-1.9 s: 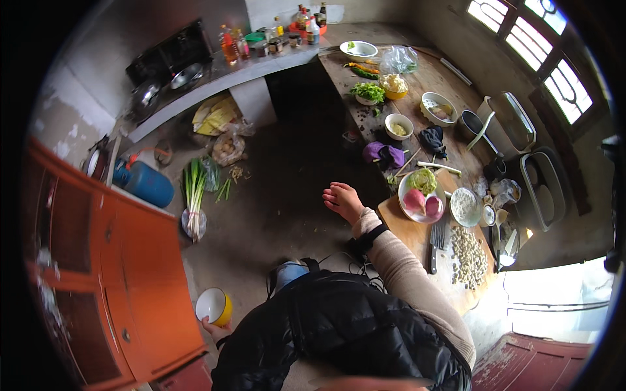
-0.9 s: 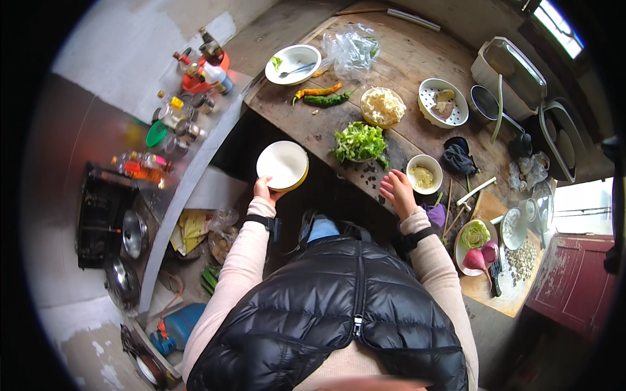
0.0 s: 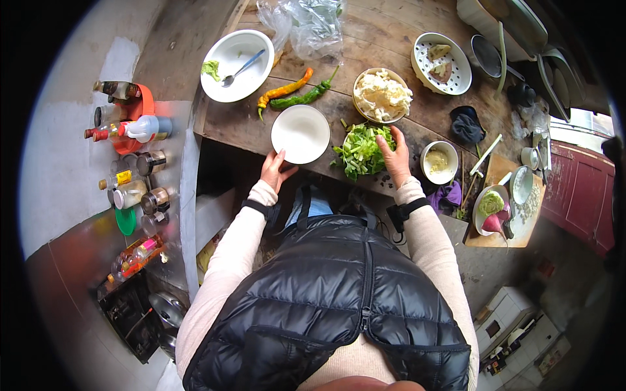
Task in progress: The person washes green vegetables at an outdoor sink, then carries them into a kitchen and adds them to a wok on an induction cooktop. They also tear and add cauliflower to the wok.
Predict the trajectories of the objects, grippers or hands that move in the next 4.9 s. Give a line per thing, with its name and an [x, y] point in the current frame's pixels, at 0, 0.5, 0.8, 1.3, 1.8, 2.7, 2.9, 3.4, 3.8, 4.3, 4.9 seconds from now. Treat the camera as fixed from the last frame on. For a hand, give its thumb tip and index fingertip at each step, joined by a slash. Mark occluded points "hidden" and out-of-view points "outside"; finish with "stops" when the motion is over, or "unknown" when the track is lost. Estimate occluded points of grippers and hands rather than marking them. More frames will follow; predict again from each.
large handful of leafy celery: [365, 150] [365, 146] [362, 147] [361, 146] [361, 146] [368, 140] [378, 139] [420, 151] [429, 162] [426, 173] [424, 168]
left hand: [282, 150]/[285, 148] [333, 180]/[335, 171] [322, 181]/[322, 174] [325, 184]/[325, 176] [322, 189]/[323, 181] [318, 194]/[318, 186] [326, 187]/[328, 179] [345, 143]/[348, 139] [361, 148]/[364, 138] [377, 160]/[385, 145] [370, 164]/[383, 149]
right hand: [376, 138]/[390, 126] [348, 166]/[354, 132] [356, 160]/[351, 133] [357, 157]/[351, 139] [358, 156]/[352, 139] [365, 145]/[365, 138] [372, 139]/[377, 136] [415, 145]/[427, 140] [424, 157]/[436, 154] [420, 168]/[431, 164] [423, 161]/[433, 157]

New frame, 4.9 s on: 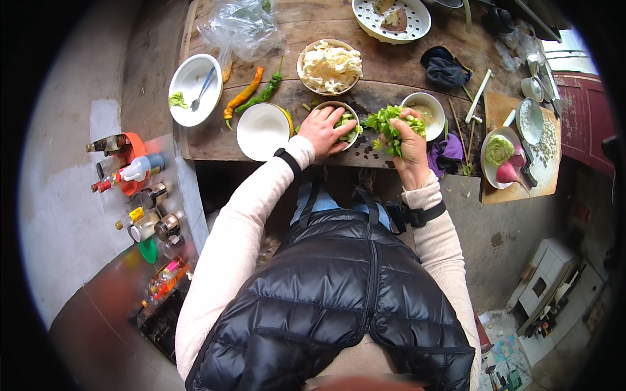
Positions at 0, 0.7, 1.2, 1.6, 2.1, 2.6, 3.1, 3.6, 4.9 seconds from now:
large handful of leafy celery: [394, 128] [395, 129] [404, 131] [411, 150] [480, 238] [504, 291] [527, 302] [561, 279] [581, 277]
small handful of chopped celery: [340, 123] [325, 116] [308, 112] [312, 139] [400, 209] [498, 251] [548, 258] [574, 240] [600, 237]
left hand: [345, 140]/[353, 121] [332, 128]/[338, 114] [319, 113]/[316, 105] [324, 142]/[321, 133] [412, 221]/[413, 214] [502, 262]/[502, 257] [550, 264]/[548, 262] [576, 244]/[575, 243] [600, 238]/[599, 238]
right hand: [392, 120]/[403, 113] [396, 121]/[407, 114] [407, 128]/[417, 120] [420, 151]/[428, 142] [494, 247]/[498, 244] [511, 298]/[511, 299] [532, 307]/[531, 308] [565, 284]/[564, 285] [582, 281]/[582, 281]

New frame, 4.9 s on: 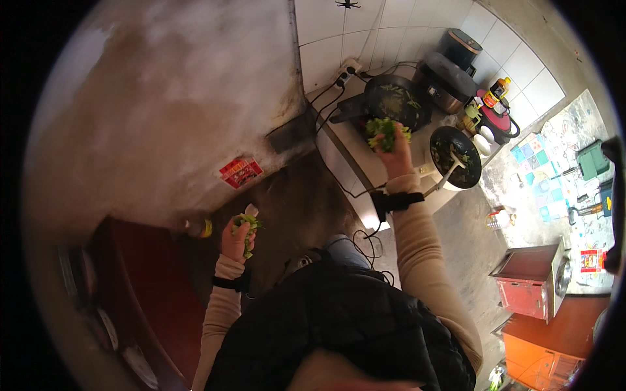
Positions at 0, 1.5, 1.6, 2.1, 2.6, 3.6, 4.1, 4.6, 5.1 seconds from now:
large handful of leafy celery: [386, 133] [402, 108] [402, 108] [402, 108] [402, 108] hidden hidden hidden hidden
small handful of chopped celery: [246, 229] [388, 91] [394, 92] [396, 104] [396, 104] hidden hidden hidden hidden
left hand: [247, 223]/[247, 222] [393, 95]/[386, 92] [397, 97]/[392, 96] [377, 64]/[377, 75] [389, 241]/[385, 245] outside outside outside outside
right hand: [394, 124]/[395, 123] [408, 167]/[405, 166] [410, 177]/[406, 175] [416, 281]/[410, 276] [407, 353]/[405, 349] outside outside outside outside

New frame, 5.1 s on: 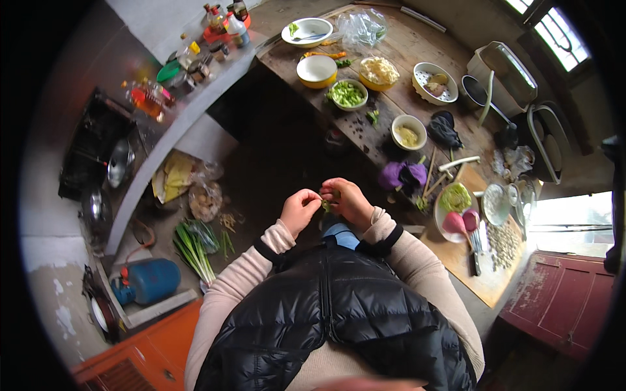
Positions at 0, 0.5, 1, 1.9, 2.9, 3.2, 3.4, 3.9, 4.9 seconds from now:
left hand: [320, 200]/[321, 201] [338, 136]/[348, 130] [327, 110]/[336, 99] [334, 109]/[334, 103] [332, 108]/[330, 107] [334, 103]/[334, 104] [341, 97]/[340, 100] [342, 104]/[335, 112] [318, 108]/[313, 113]
right hand: [330, 180]/[323, 184] [355, 128]/[351, 130] [362, 110]/[364, 111] [367, 111]/[368, 106] [356, 104]/[354, 98] [350, 101]/[351, 97] [350, 101]/[353, 100] [339, 107]/[342, 106] [354, 99]/[356, 90]

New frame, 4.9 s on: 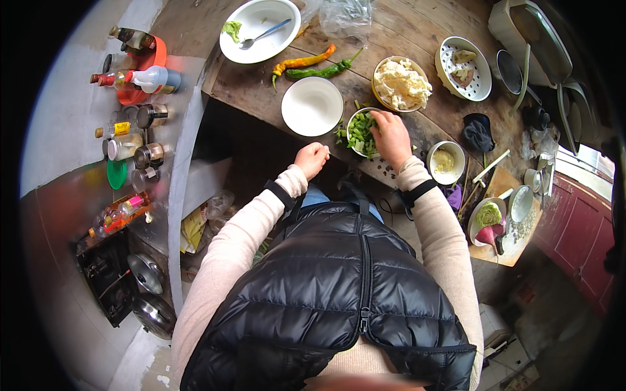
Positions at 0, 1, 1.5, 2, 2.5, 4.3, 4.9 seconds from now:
yellow bowl with white inside: [312, 106] [312, 106] [312, 106] [303, 90] stops
small bowl of chopped celery: [371, 132] [374, 133] [380, 133] [392, 137] stops
few celery scraps: [341, 135] [341, 135] [341, 135] [341, 135] [341, 129] [334, 150] [330, 150]
left hand: [329, 147]/[326, 158] [329, 154]/[327, 161] [330, 134]/[336, 142] [323, 126]/[318, 123] [345, 136]/[334, 115] [340, 152]/[336, 145] [337, 153]/[332, 145]
right hand: [374, 129]/[373, 115] [369, 149]/[357, 127] [373, 148]/[365, 127] [390, 155]/[380, 127] [388, 152]/[382, 123] [383, 148]/[379, 124] [381, 145]/[383, 123]

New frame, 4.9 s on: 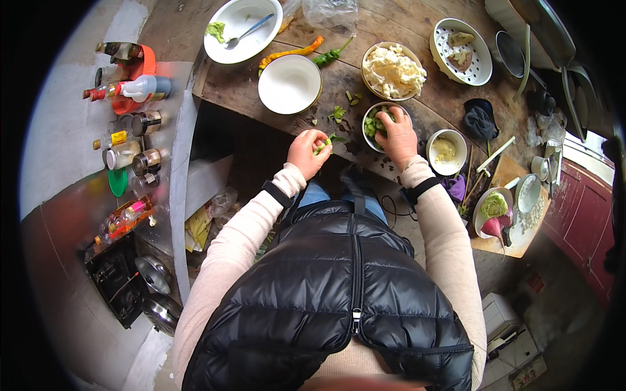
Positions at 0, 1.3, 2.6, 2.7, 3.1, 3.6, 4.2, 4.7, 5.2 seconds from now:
handful of celery stalk pieces: [382, 122] [381, 122] [399, 124] [400, 124] [403, 128] [404, 129] [403, 127] [406, 129] [410, 130]
few celery scraps: [323, 145] [317, 150] [353, 133] [354, 131] hidden hidden hidden hidden hidden
left hand: [330, 147]/[325, 140] [324, 152]/[320, 143] [354, 127]/[353, 123] [355, 123]/[357, 121] [369, 127]/[369, 120] [368, 132]/[367, 126] [361, 121]/[356, 118] [365, 118]/[359, 115] [363, 122]/[360, 122]
right hand: [377, 136]/[378, 113] [372, 134]/[373, 115] [388, 122]/[389, 117] [389, 122]/[390, 117] [393, 123]/[395, 117] [393, 125]/[393, 121] [393, 123]/[395, 118] [396, 122]/[397, 118] [400, 123]/[402, 119]

